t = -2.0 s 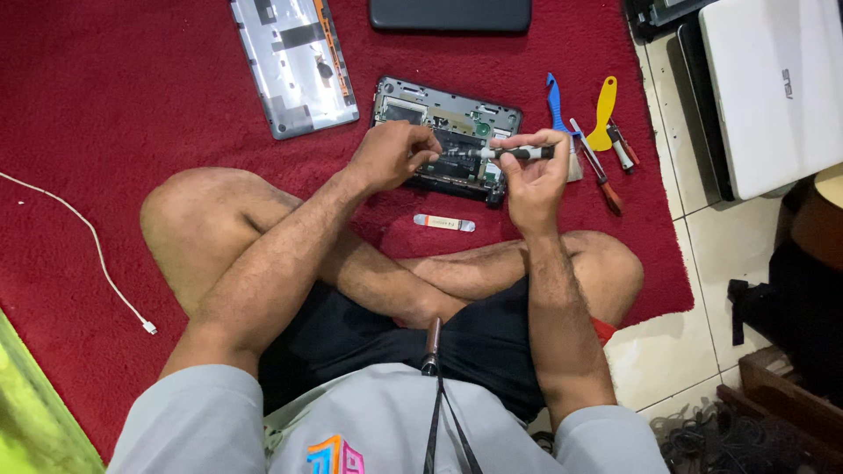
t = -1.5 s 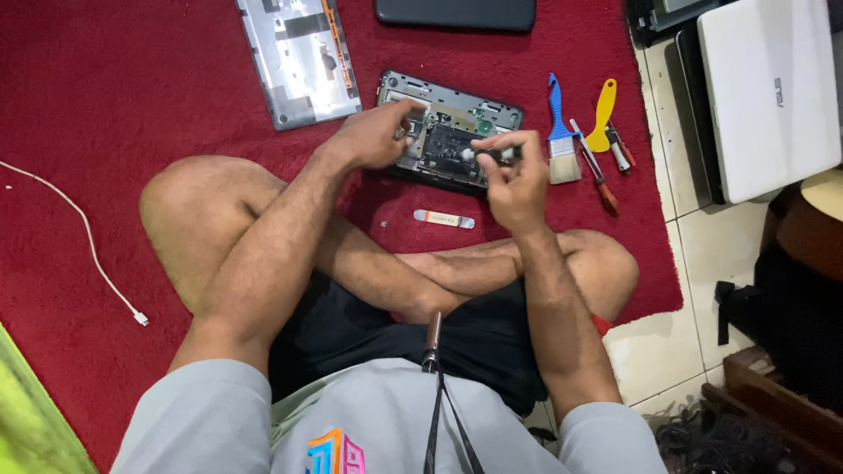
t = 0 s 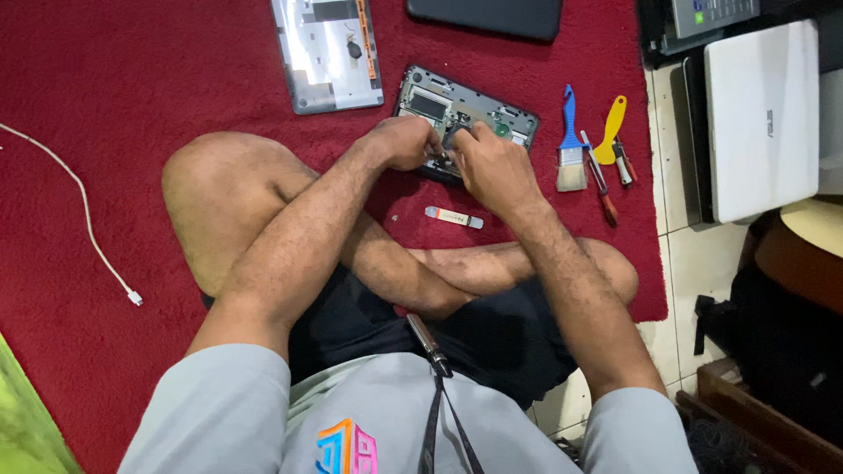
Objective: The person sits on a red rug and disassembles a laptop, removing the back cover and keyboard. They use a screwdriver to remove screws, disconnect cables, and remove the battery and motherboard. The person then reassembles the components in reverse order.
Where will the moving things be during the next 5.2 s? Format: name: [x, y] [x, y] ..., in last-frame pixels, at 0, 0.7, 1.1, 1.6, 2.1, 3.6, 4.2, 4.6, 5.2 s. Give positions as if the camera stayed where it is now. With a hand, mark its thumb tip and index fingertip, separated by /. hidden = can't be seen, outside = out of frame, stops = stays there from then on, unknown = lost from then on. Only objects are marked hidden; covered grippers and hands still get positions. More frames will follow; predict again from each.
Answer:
left hand: [427, 156]/[438, 161] [429, 155]/[440, 160] [429, 153]/[439, 159] [425, 153]/[436, 154] [430, 151]/[439, 158] [425, 135]/[429, 140] [357, 102]/[331, 83] [356, 97]/[336, 81] [430, 89]/[424, 106]
right hand: [457, 153]/[462, 151] [457, 161]/[469, 156] [464, 158]/[462, 160] [469, 159]/[458, 160] [462, 151]/[453, 158] [450, 165]/[440, 136] [454, 151]/[460, 139] [453, 148]/[457, 132] [445, 153]/[448, 116]

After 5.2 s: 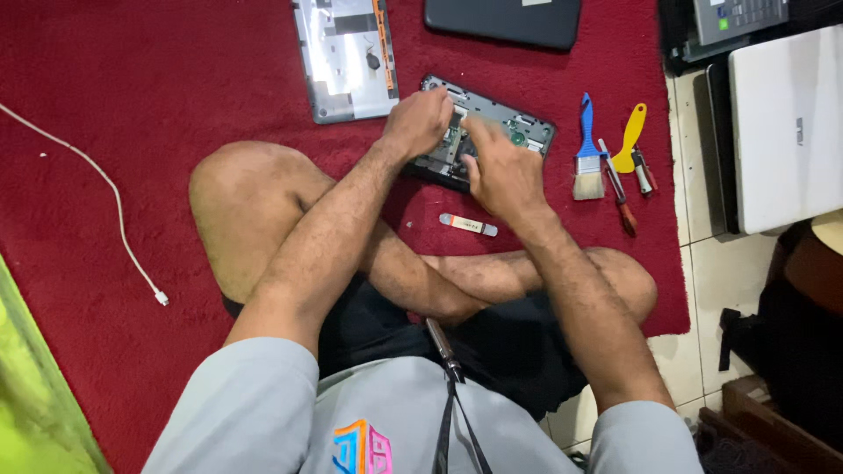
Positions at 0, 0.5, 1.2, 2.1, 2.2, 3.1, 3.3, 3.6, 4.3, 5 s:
black and silver precision screwdriver: [468, 158] [463, 158] [470, 162] [504, 150] [540, 133] [507, 120] [495, 120] [486, 121] [477, 120] [478, 119]
left hand: [448, 97]/[442, 113] [456, 96]/[448, 112] [459, 104]/[451, 115] [466, 124]/[461, 127] [474, 126]/[472, 121] [466, 140]/[467, 128] [461, 138]/[467, 129] [457, 139]/[467, 132] [451, 135]/[465, 133] [459, 139]/[466, 133]
right hand: [462, 160]/[466, 124] [460, 157]/[467, 134] [466, 164]/[467, 123] [495, 150]/[499, 145] [533, 134]/[534, 124] [500, 123]/[510, 113] [492, 122]/[499, 111] [487, 121]/[495, 112] [503, 127]/[489, 123] [474, 123]/[479, 103]

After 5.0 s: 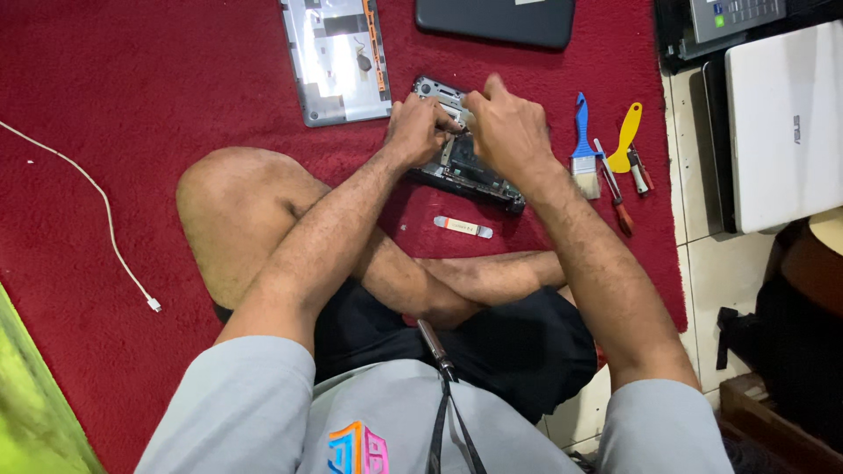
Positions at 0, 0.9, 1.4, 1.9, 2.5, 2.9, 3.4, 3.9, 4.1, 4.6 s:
black and silver precision screwdriver: [469, 118] [479, 115] [482, 116] [478, 119] [477, 116] [477, 121] [484, 113] [480, 103] [463, 177] [453, 227]
small black coin battery with wire: [364, 62] [362, 63] [361, 64] [386, 59] [406, 63] [419, 67] [428, 70] [426, 71] [437, 67] [520, 140]
left hand: [452, 138]/[458, 132] [367, 52]/[354, 34] [374, 61]/[368, 55] [375, 47]/[374, 50] [396, 48]/[390, 40] [408, 51]/[405, 41] [414, 54]/[410, 46] [414, 54]/[407, 45] [418, 52]/[421, 42] [501, 130]/[495, 123]
right hand: [465, 123]/[470, 102] [472, 113]/[478, 91] [475, 113]/[481, 106] [473, 116]/[474, 93] [473, 108]/[479, 105] [476, 123]/[471, 98] [475, 117]/[486, 102] [489, 129]/[486, 114] [467, 185]/[460, 176] [507, 149]/[514, 132]

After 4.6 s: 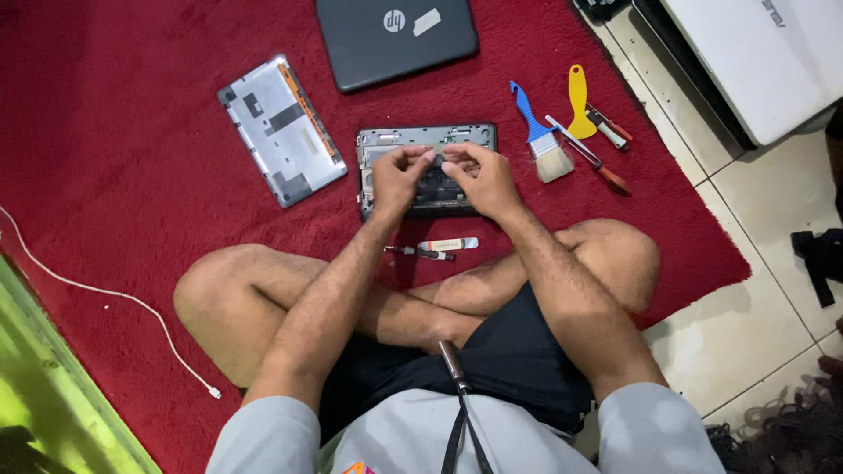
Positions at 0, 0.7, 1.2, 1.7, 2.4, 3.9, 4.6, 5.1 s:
small black coin battery with wire: [439, 158] [445, 144] [443, 140] hidden hidden [444, 145] [453, 144] [455, 149]
left hand: [435, 152]/[430, 147] [439, 138]/[438, 134] [432, 133]/[439, 133] [436, 136]/[437, 133] [422, 134]/[421, 130] [430, 141]/[431, 136] [443, 142]/[445, 141] [447, 140]/[443, 135]
right hand: [443, 167]/[444, 149] [455, 151]/[450, 131] [451, 137]/[450, 130] [456, 137]/[456, 134] [452, 143]/[454, 142] [454, 150]/[449, 139] [461, 149]/[461, 144] [463, 150]/[461, 148]

